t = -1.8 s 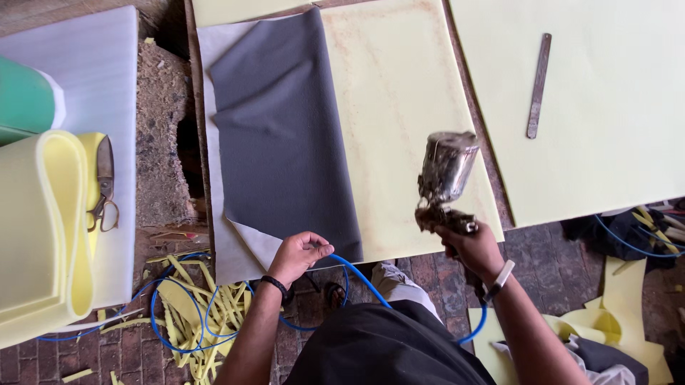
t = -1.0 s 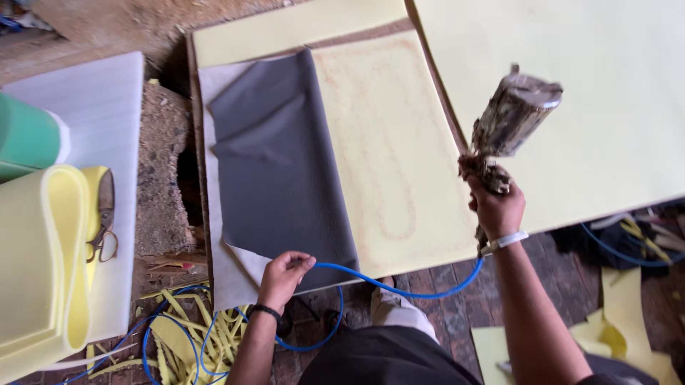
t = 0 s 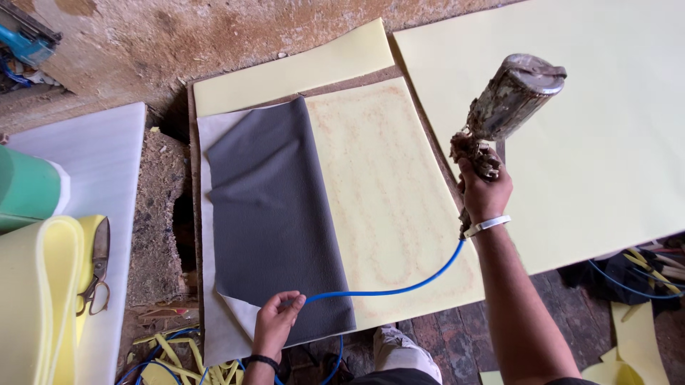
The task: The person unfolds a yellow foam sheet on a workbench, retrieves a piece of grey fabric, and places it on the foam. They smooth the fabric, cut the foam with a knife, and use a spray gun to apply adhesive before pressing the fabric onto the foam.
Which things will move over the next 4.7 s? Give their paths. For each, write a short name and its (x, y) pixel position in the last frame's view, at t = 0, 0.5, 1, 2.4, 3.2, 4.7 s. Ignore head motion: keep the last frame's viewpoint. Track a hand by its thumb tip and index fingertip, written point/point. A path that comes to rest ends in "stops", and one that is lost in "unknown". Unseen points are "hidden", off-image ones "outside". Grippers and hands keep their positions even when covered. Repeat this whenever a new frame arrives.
metal spray gun: (496, 120) (513, 246) (444, 204) (183, 183) (169, 191) (169, 191)
blue air hose: (391, 291) (403, 382) (374, 375) (219, 337) (185, 336) (185, 336)
grey fabric piece: (273, 222) (273, 222) (273, 222) (273, 222) (242, 203) (317, 171)
left hand: (304, 298)/(300, 298) (322, 305)/(317, 295) (283, 320)/(279, 314) (160, 338)/(156, 333) (220, 272)/(223, 265) (474, 207)/(475, 178)
right hand: (462, 160)/(475, 148) (480, 278)/(487, 269) (426, 246)/(435, 231) (186, 214)/(206, 204) (244, 297)/(246, 287) (488, 237)/(502, 231)

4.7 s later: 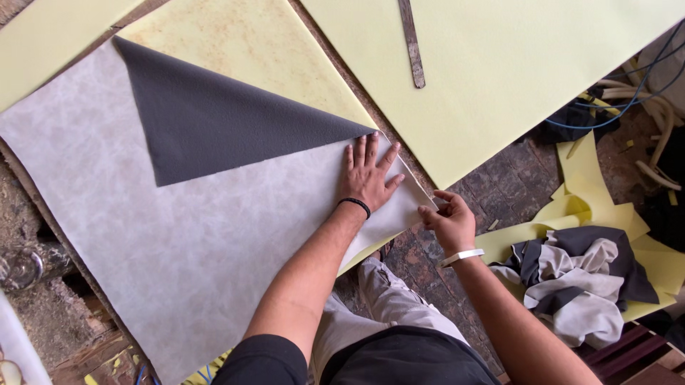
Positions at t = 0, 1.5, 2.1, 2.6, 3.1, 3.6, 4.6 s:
grey fabric piece: (203, 198) (205, 203) (212, 200) (210, 207) (233, 205) (221, 191) (222, 163)
left hand: (403, 174)/(397, 140) (334, 249)/(336, 244) (399, 228)/(388, 192) (353, 222)/(342, 193) (275, 178)/(261, 166) (313, 96)/(313, 75) (218, 55)/(213, 45)
right hand: (423, 207)/(436, 192) (409, 193)/(416, 183) (427, 212)/(451, 196) (420, 216)/(427, 206) (298, 193)/(305, 155) (298, 121)/(315, 88) (203, 120)/(195, 90)

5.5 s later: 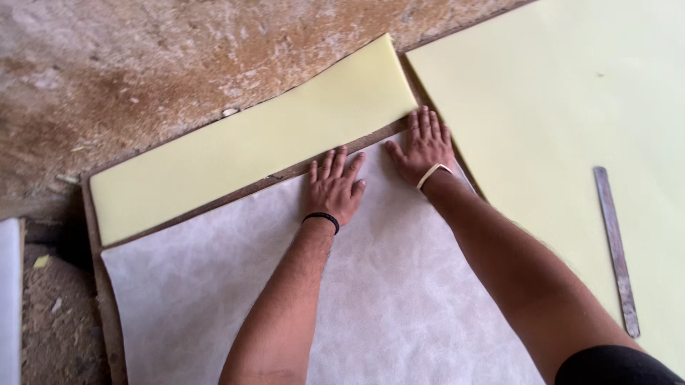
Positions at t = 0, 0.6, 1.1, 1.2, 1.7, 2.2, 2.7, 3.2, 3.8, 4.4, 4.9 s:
grey fabric piece: (326, 289) (340, 303) stops
left hand: (364, 180)/(362, 152) (373, 181)/(366, 152) (409, 307)/(388, 265) (422, 351)/(400, 305) outside outside (375, 244)/(356, 210) (351, 197)/(331, 167) (363, 314)/(334, 278) outside outside
right hand: (390, 143)/(417, 112) (436, 230)/(482, 195) outside/(566, 351) outside/(582, 382) outside outside (383, 250)/(398, 207) (397, 161)/(436, 127) (480, 327)/(531, 285) outside outside

